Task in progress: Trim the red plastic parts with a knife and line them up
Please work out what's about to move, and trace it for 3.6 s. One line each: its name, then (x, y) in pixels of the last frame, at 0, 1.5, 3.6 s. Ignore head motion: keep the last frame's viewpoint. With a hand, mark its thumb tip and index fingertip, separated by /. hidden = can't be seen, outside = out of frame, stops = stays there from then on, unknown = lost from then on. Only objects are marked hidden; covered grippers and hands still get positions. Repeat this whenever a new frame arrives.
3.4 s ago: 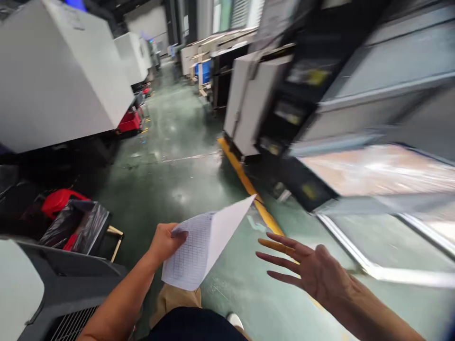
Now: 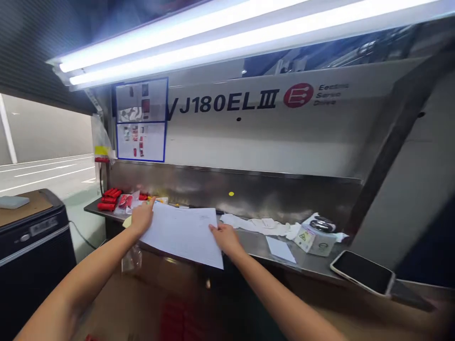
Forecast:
left hand: (150, 214)/(152, 202) (186, 225)/(179, 217) unknown
right hand: (200, 222)/(204, 224) (184, 208)/(187, 206) unknown

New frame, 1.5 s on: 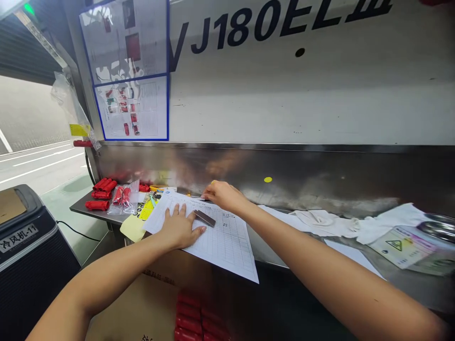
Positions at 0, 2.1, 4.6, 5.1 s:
white printed paper sheet: (210, 235) hidden (189, 192) (189, 192)

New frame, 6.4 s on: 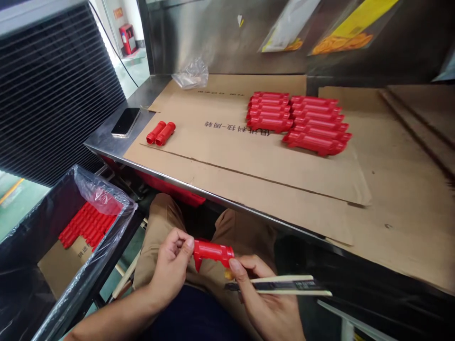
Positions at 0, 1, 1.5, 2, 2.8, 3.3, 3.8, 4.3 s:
cream utility knife: (279, 285) (259, 321) (257, 319) (259, 321) (290, 311) (262, 318) (239, 325) (258, 318)
red plastic part: (213, 252) (201, 244) (203, 250) (203, 252) (203, 250) (205, 261) (207, 265) (203, 254)
left hand: (193, 238)/(192, 246) (203, 242)/(193, 219) (201, 242)/(195, 229) (200, 245)/(197, 231) (199, 244)/(197, 230) (202, 251)/(218, 243) (206, 254)/(220, 246) (202, 252)/(189, 241)
right hand: (230, 258)/(227, 271) (229, 288)/(220, 277) (231, 302)/(219, 288) (235, 306)/(222, 288) (254, 283)/(245, 271) unknown

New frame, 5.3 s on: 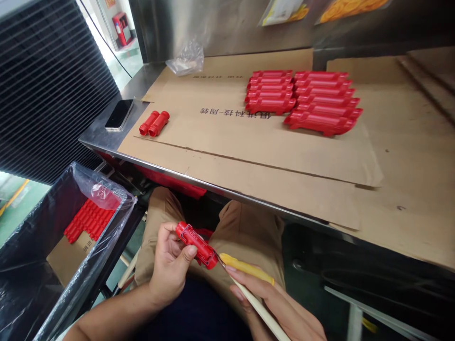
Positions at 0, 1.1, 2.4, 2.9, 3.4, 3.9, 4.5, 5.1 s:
cream utility knife: (256, 304) (307, 290) (248, 304) (307, 292) (272, 304) (268, 309) (268, 308) (251, 310)
red plastic part: (197, 244) (202, 250) (203, 251) (209, 270) (197, 249) stops
left hand: (195, 244)/(184, 234) (203, 251)/(193, 233) (207, 256)/(200, 249) (208, 259)/(206, 238) (205, 256)/(193, 241) (211, 261)/(201, 247) (206, 260)/(199, 248) (203, 252)/(186, 226)
right hand: (236, 288)/(227, 271) (240, 260)/(231, 261) (226, 275)/(216, 264) (244, 250)/(236, 243) (242, 282)/(228, 259) (239, 289)/(226, 274) (245, 292)/(230, 278) (241, 285)/(216, 275)

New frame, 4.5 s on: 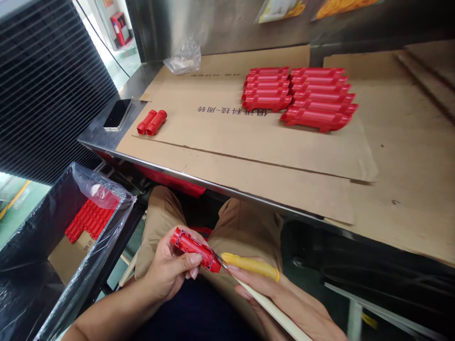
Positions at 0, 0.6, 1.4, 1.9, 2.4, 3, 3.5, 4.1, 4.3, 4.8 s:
cream utility knife: (263, 301) (247, 304) (261, 283) (251, 296) (242, 310) (254, 300) (252, 301) (256, 307) (253, 305) (261, 304)
red plastic part: (196, 249) (196, 246) (197, 250) (195, 241) (197, 244) (208, 262) (208, 262) (205, 260) (204, 257) (208, 262)
left hand: (202, 255)/(196, 244) (200, 248)/(184, 224) (204, 263)/(191, 230) (194, 240)/(188, 214) (197, 244)/(193, 218) (209, 267)/(199, 240) (210, 268)/(201, 242) (206, 266)/(197, 239) (205, 267)/(202, 243) (208, 267)/(201, 239)
right hand: (241, 286)/(226, 272) (238, 279)/(213, 270) (262, 290)/(239, 291) unknown

